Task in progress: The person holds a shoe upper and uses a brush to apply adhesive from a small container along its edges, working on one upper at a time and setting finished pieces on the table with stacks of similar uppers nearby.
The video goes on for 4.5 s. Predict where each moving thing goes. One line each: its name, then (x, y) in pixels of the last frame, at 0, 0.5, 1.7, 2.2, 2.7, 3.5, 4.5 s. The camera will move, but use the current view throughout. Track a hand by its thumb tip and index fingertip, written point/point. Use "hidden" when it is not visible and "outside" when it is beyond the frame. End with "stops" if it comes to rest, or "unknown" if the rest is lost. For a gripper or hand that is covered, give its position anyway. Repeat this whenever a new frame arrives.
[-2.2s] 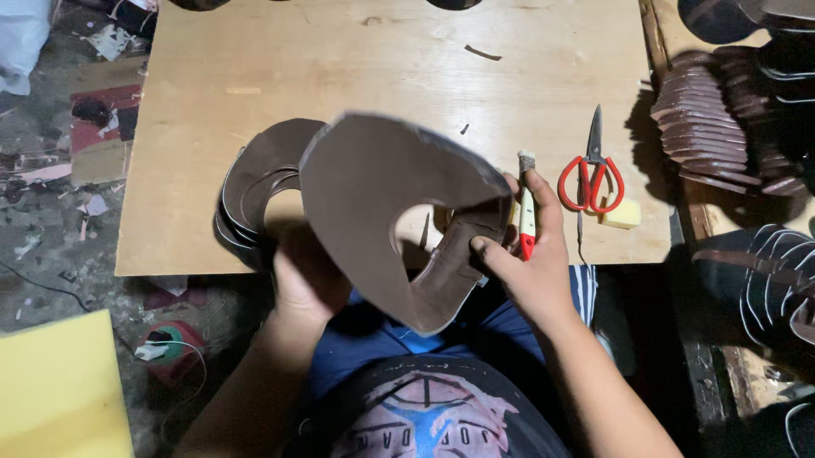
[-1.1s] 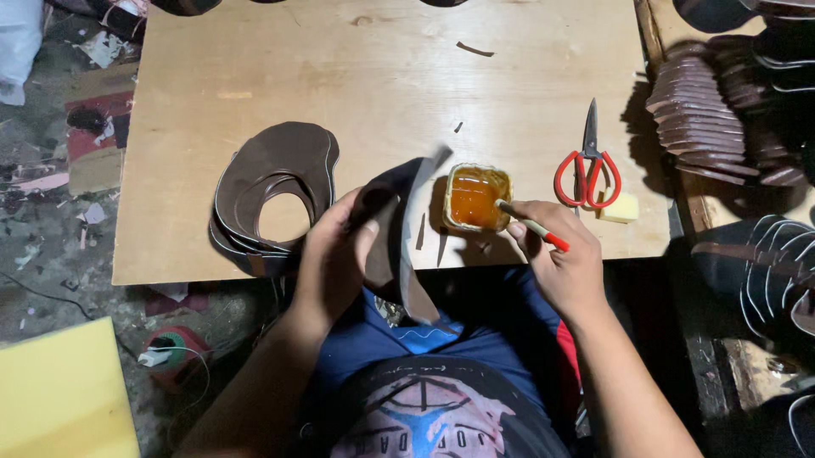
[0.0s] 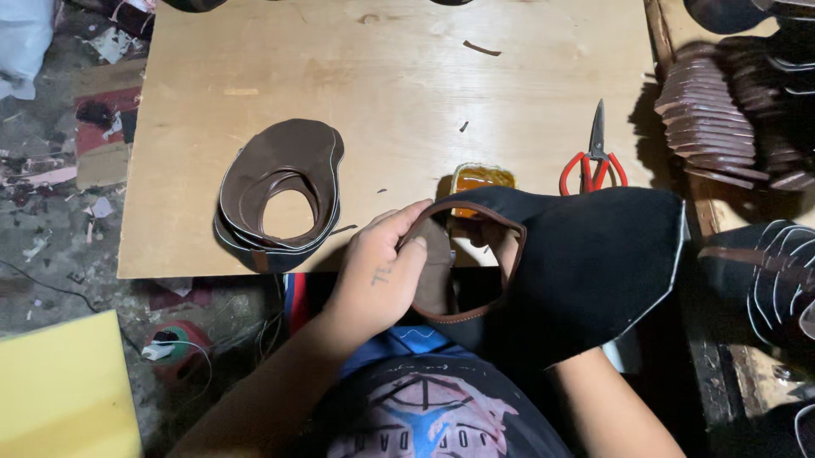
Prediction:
black shoe upper with brown lining: (541, 267) (566, 279) (431, 219) (524, 268) (535, 286) (543, 269) (428, 225)
glue brush with cream and red handle: (497, 241) (485, 251) (532, 208) hidden hidden (484, 226) (502, 242)
left hand: (417, 241)/(431, 204) (415, 235)/(427, 196) (385, 218)/(388, 185) (411, 227)/(412, 187) (413, 228)/(417, 187) (412, 222)/(416, 178) (392, 199)/(400, 193)
right hand: (492, 244)/(491, 227) (481, 250)/(481, 231) (515, 214)/(517, 205) (471, 256)/(470, 223) (468, 258)/(467, 222) (477, 238)/(480, 200) (469, 257)/(466, 247)

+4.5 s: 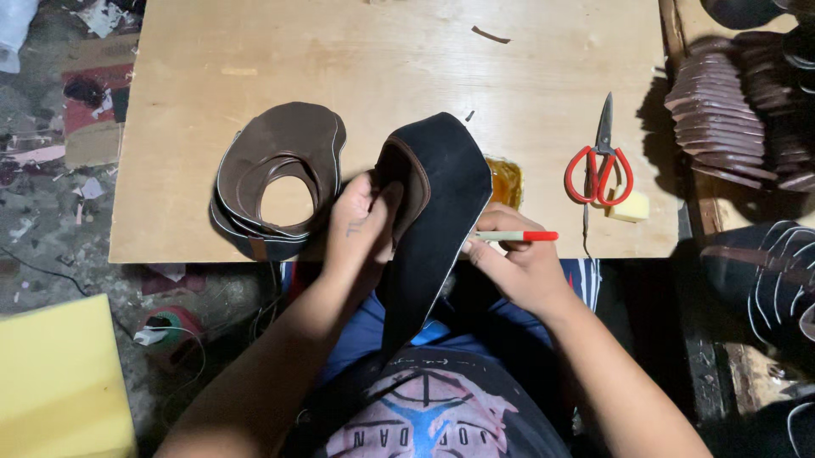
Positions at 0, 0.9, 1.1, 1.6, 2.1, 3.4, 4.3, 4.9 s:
black shoe upper with brown lining: (430, 216) (396, 244) (398, 244) (448, 269) (410, 229) (386, 225) (397, 234) (389, 219)
glue brush with cream and red handle: (507, 235) (501, 239) (505, 238) (514, 241) (515, 226) (533, 183) (524, 232) (509, 237)
left hand: (395, 188)/(403, 182) (389, 206)/(399, 197) (370, 203)/(381, 186) (428, 265)/(433, 235) (400, 231)/(410, 223) (386, 217)/(383, 192) (418, 225)/(414, 215) (423, 231)/(419, 196)
right hand: (472, 250)/(470, 240) (472, 251)/(469, 240) (475, 248)/(473, 240) (480, 250)/(478, 236) (487, 226)/(485, 211) (514, 191)/(522, 172) (494, 235)/(490, 221) (485, 244)/(480, 234)

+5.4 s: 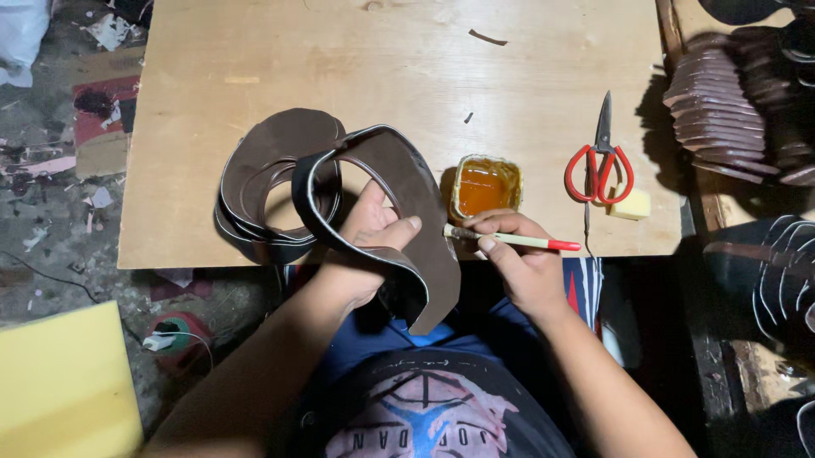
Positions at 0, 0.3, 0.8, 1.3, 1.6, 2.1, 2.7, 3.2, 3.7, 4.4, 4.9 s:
black shoe upper with brown lining: (385, 219) (352, 208) (392, 240) (405, 231) (404, 234) (399, 234) (413, 242) (420, 244) (399, 232) (393, 235) (417, 252)
glue brush with cream and red handle: (512, 239) (534, 244) (513, 189) (499, 164) (534, 173) (528, 196) (567, 218) (560, 225) (553, 242) (545, 249) (543, 235)
left hand: (416, 223)/(412, 175) (392, 197)/(379, 163) (422, 308)/(435, 283) (400, 251)/(406, 225) (421, 226)/(432, 211) (416, 231)/(430, 219) (431, 241)/(455, 231) (434, 252)/(455, 225) (420, 232)/(435, 202) (422, 238)/(436, 209) (435, 267)/(457, 246)
right hand: (488, 247)/(484, 236) (510, 244)/(507, 226) (476, 241)/(510, 153) (464, 230)/(490, 126) (504, 186)/(507, 151) (514, 206)/(518, 188) (525, 223)/(524, 212) (526, 232)/(522, 222) (516, 244)/(514, 225) (509, 248)/(508, 234) (503, 236)/(502, 218)

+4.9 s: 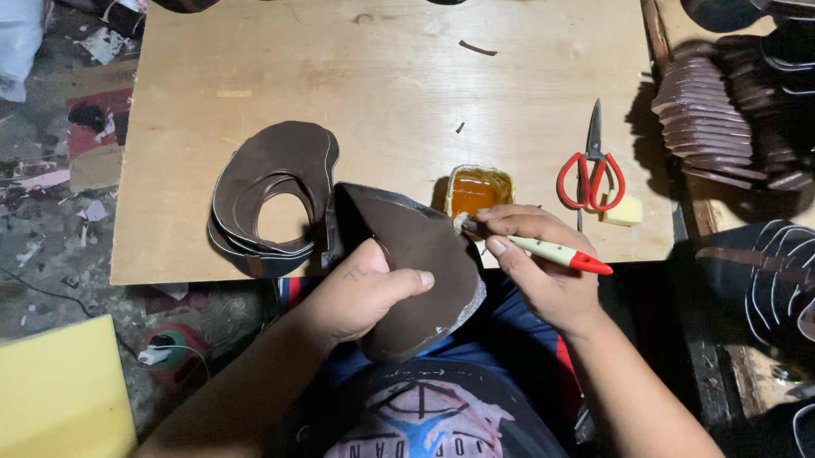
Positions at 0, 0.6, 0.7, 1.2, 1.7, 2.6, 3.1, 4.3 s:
black shoe upper with brown lining: (410, 265) (414, 272) (413, 272) (400, 253) (373, 246) (367, 223) (381, 235) (395, 207)
glue brush with cream and red handle: (535, 246) (543, 209) (530, 220) (547, 247) (534, 295) (501, 314) (561, 212) (530, 213)
left hand: (428, 280)/(450, 257) (440, 294)/(462, 275) (441, 291)/(462, 275) (422, 266)/(444, 245) (412, 242)/(425, 229) (405, 211)/(415, 229) (413, 227)/(425, 219) (399, 197)/(424, 195)
right hand: (495, 247)/(493, 230) (492, 223)/(494, 198) (488, 232)/(490, 207) (503, 249)/(504, 238) (490, 280)/(493, 270) (470, 297)/(472, 281) (539, 208)/(533, 195) (458, 300)/(450, 264)

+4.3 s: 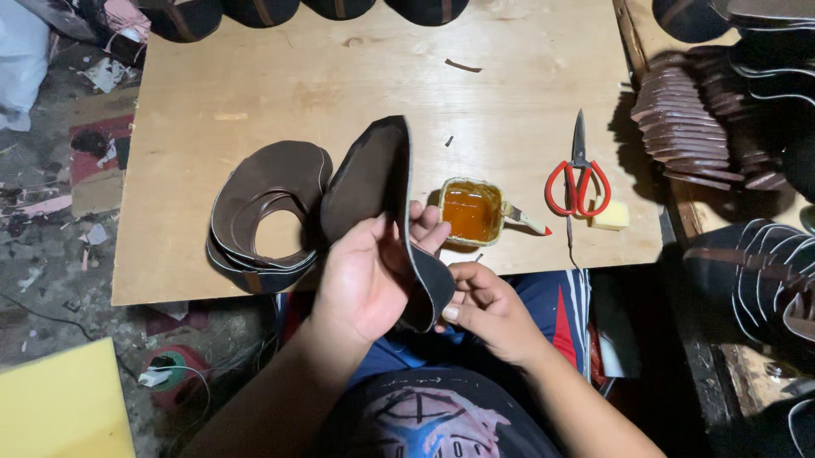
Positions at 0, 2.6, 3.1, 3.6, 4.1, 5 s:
black shoe upper with brown lining: (386, 219) (519, 2) stops
right hand: (452, 309)/(444, 274) (513, 89)/(575, 46) (517, 138)/(547, 95) (513, 142)/(543, 93) (550, 170)/(561, 148) (532, 282)/(526, 267)

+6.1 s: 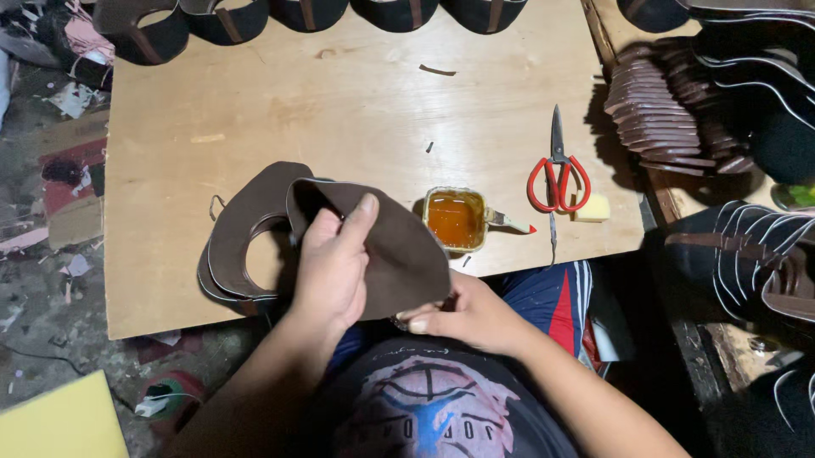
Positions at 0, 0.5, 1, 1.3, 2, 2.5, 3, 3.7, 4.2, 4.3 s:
glue brush with cream and red handle: (508, 223) (509, 221) (541, 212) (504, 235) (440, 252) (443, 284) (462, 260) (462, 252) (438, 270) (442, 263)
black shoe upper with brown lining: (376, 248) (360, 283) (365, 282) (357, 273) (371, 278) (386, 289) (375, 304) (388, 247) (375, 241) (378, 236)
left hand: (369, 212)/(369, 213) (387, 256)/(399, 244) (396, 271)/(393, 256) (393, 281)/(385, 274) (412, 286)/(395, 243) (374, 249)/(395, 250) (428, 297)/(412, 289) (374, 236)/(369, 233) (334, 215)/(344, 216) (351, 225)/(362, 219)
right hand: (424, 314)/(417, 300) (524, 212)/(505, 229) (546, 207)/(527, 209) (498, 240)/(484, 229) (438, 257)/(431, 229) (435, 280)/(428, 253) (439, 258)/(439, 247) (428, 270)/(427, 253) (423, 283)/(407, 266) (424, 278)/(410, 262)

